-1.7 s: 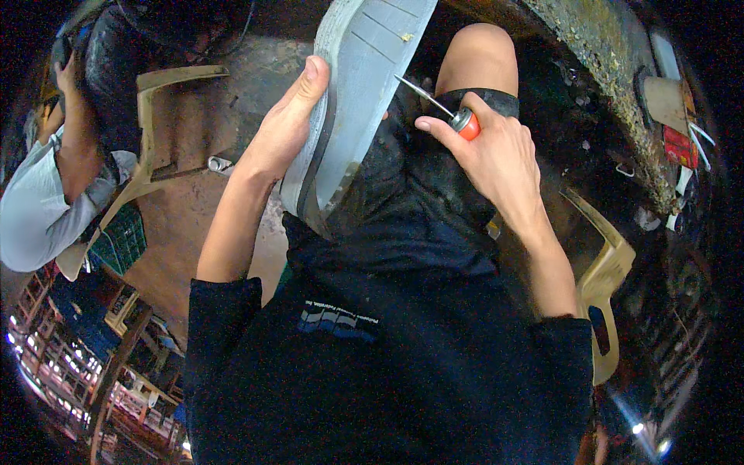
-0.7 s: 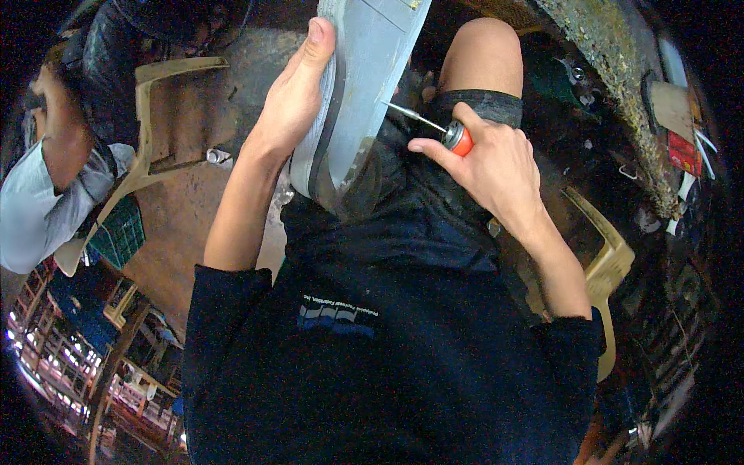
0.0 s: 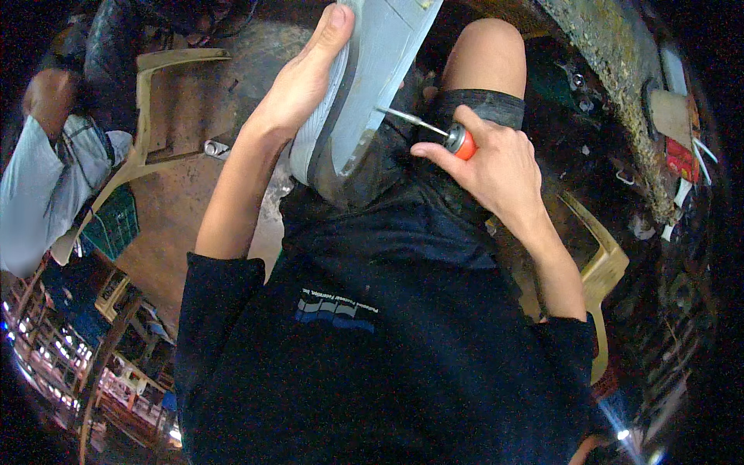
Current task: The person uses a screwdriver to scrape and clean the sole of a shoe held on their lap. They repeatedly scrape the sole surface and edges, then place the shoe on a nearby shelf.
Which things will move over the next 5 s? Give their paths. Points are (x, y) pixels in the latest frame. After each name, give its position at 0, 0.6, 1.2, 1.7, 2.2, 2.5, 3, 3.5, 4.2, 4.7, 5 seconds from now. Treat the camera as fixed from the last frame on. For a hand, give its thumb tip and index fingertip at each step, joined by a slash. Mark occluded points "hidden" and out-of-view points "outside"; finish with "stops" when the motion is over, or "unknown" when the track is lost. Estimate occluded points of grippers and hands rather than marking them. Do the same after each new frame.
grey shoe sole: (366, 76) (342, 116) (366, 69) (373, 79) (376, 78) (372, 75) (371, 67) (361, 52) (347, 38) (244, 13) (207, 55)
orange-handled screwdriver: (458, 141) (468, 147) (440, 137) (430, 133) (431, 129) (433, 141) (433, 123) (425, 139) (422, 130) (421, 128) (421, 121)
left hand: (335, 8)/(367, 23) (301, 114)/(347, 102) (344, 66)/(362, 58) (354, 68)/(377, 78) (355, 71)/(381, 68) (357, 88)/(369, 56) (361, 81)/(368, 46) (360, 69)/(363, 26) (329, 59)/(319, 7) (278, 89)/(226, 40) (285, 124)/(263, 57)
right hand: (416, 153)/(463, 134) (425, 164)/(471, 141) (404, 163)/(443, 123) (395, 155)/(429, 114) (396, 152)/(431, 114) (398, 162)/(431, 120) (396, 146)/(433, 107) (393, 161)/(427, 115) (394, 147)/(427, 116) (395, 136)/(430, 104) (401, 127)/(433, 108)

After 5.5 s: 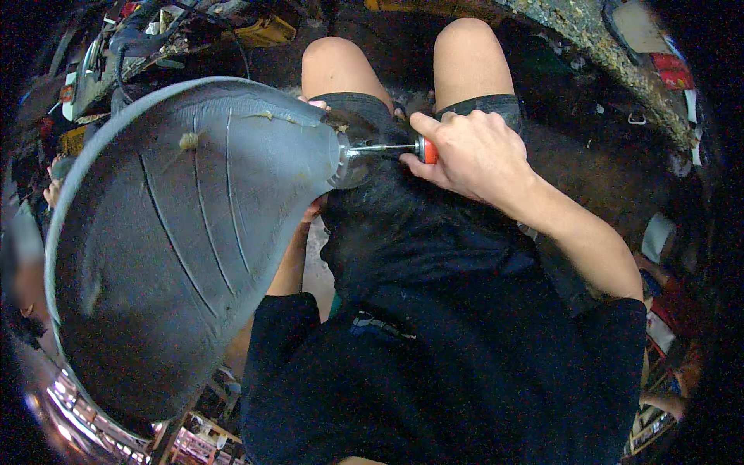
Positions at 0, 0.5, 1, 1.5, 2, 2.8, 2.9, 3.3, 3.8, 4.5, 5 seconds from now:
grey shoe sole: (221, 198) (237, 193) (247, 175) (229, 164) (261, 224) (296, 230) (298, 230) (322, 228) (312, 226) (302, 226) (311, 224)
orange-handled screwdriver: (424, 150) (431, 156) (431, 154) (428, 147) (443, 145) (446, 134) (447, 138) (449, 135) (450, 138) (436, 129) (431, 141)
left hand: (274, 154)/(274, 97) (266, 179)/(289, 95) (293, 185)/(295, 98) (323, 192)/(299, 103) (336, 189)/(312, 126) (325, 162)/(337, 119) (327, 162)/(336, 120) (325, 170)/(350, 121) (333, 168)/(346, 119) (329, 160)/(342, 114) (336, 162)/(348, 116)
right hand: (411, 157)/(427, 131) (417, 161)/(432, 137) (415, 160)/(435, 137) (414, 159)/(429, 131) (426, 155)/(443, 127) (428, 143)/(449, 119) (429, 146)/(451, 123) (433, 143)/(448, 114) (433, 147)/(453, 122) (419, 141)/(439, 114) (415, 152)/(431, 125)

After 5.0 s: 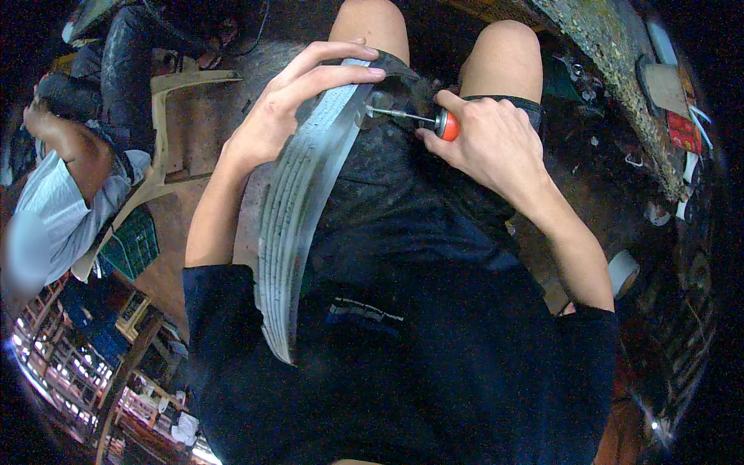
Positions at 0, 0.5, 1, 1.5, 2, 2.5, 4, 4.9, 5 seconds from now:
grey shoe sole: (308, 180) (319, 175) (322, 134) (351, 127) (335, 124) (357, 133) (369, 139) stops
orange-handled screwdriver: (445, 124) (459, 123) (475, 122) (505, 116) (491, 108) (456, 98) (441, 109) stops
left hand: (349, 119)/(380, 74) (341, 122)/(375, 77) (351, 90)/(352, 42) (327, 109)/(352, 73) (312, 36)/(346, 33) (365, 43)/(377, 50) (342, 55)/(375, 45) (348, 63)/(383, 50) (345, 63)/(382, 49)
right hand: (428, 131)/(448, 109) (441, 130)/(461, 108) (438, 128)/(480, 123) (468, 107)/(491, 120) (450, 101)/(486, 115) (420, 96)/(466, 97) (405, 108)/(451, 112) (408, 100)/(454, 105) (408, 106)/(454, 110)

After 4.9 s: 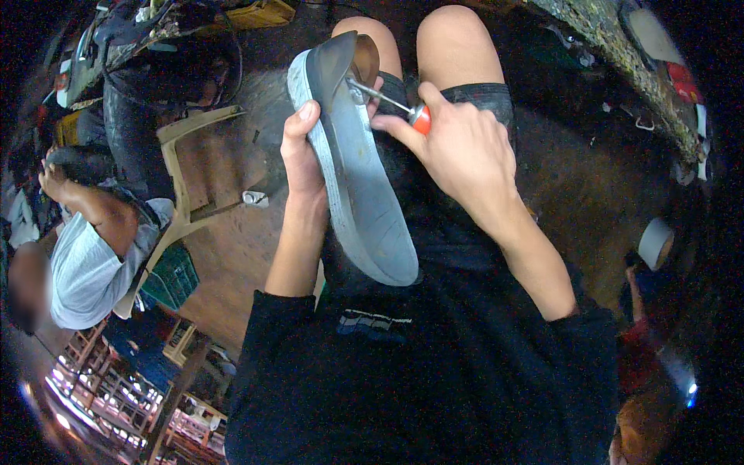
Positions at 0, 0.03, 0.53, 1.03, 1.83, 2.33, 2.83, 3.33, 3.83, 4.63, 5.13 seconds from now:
grey shoe sole: (352, 169) (352, 169) (345, 158) (341, 157) (343, 159) (345, 161) (346, 161) (345, 160) (339, 160) (321, 172) (333, 132)
orange-handled screwdriver: (420, 116) (420, 122) (443, 131) (443, 127) (446, 125) (441, 153) (437, 171) (440, 145) (444, 160) (463, 149) (454, 135)
left hand: (307, 103)/(348, 72) (305, 103)/(347, 72) (284, 93)/(350, 88) (297, 78)/(346, 88) (300, 81)/(352, 93) (304, 85)/(345, 85) (299, 86)/(343, 87) (301, 86)/(344, 86) (285, 120)/(339, 97) (252, 175)/(327, 147) (280, 98)/(347, 100)
right hand: (379, 120)/(431, 111) (381, 126)/(433, 116) (399, 142)/(451, 120) (403, 139)/(451, 118) (407, 139)/(457, 123) (407, 169)/(448, 139) (407, 187)/(442, 155) (405, 164)/(447, 135) (414, 185)/(448, 146) (422, 163)/(464, 137) (410, 150)/(455, 126)

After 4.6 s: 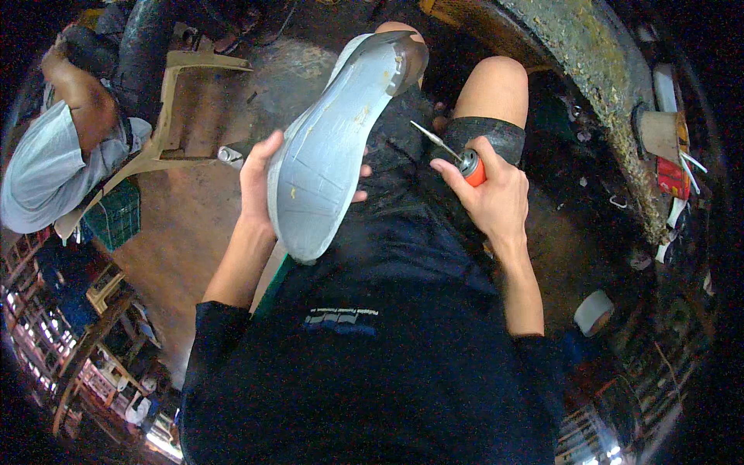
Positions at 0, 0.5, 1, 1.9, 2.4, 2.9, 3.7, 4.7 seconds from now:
grey shoe sole: (337, 139) (367, 106) (364, 109) (369, 107) (366, 110) (369, 100) (360, 83) (364, 64)
orange-handled screwdriver: (470, 166) (465, 152) (457, 153) (450, 172) (451, 185) (445, 187) (438, 198) (440, 191)
left hand: (272, 115)/(348, 119) (340, 53)/(386, 86) (329, 51)/(385, 84) (330, 56)/(388, 77) (318, 80)/(371, 93) (303, 107)/(366, 81) (285, 116)/(364, 64) (274, 91)/(355, 49)
right hand: (431, 165)/(472, 157) (424, 151)/(465, 146) (416, 153)/(460, 144) (415, 176)/(459, 164) (413, 183)/(456, 177) (408, 186)/(452, 176) (405, 200)/(444, 184) (403, 191)/(447, 180)

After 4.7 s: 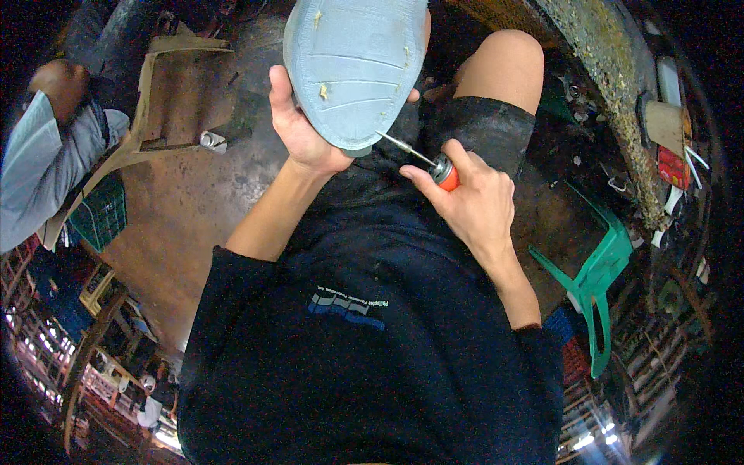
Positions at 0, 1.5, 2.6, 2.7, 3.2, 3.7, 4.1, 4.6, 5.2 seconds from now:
grey shoe sole: (360, 35) (411, 54) (376, 46) (386, 52) (381, 52) (391, 53) (394, 52) (388, 54) (410, 61)
left hand: (259, 67)/(350, 20) (283, 75)/(381, 25) (293, 65)/(372, 37) (302, 67)/(382, 40) (301, 62)/(380, 42) (308, 62)/(390, 48) (309, 61)/(387, 47) (305, 62)/(381, 45) (319, 66)/(402, 59)
right hand: (404, 173)/(449, 160) (402, 185)/(444, 167) (393, 185)/(439, 167) (397, 181)/(441, 164) (415, 167)/(459, 159) (403, 177)/(447, 165) (396, 183)/(440, 166) (409, 164)/(455, 159) (397, 168)/(431, 142)

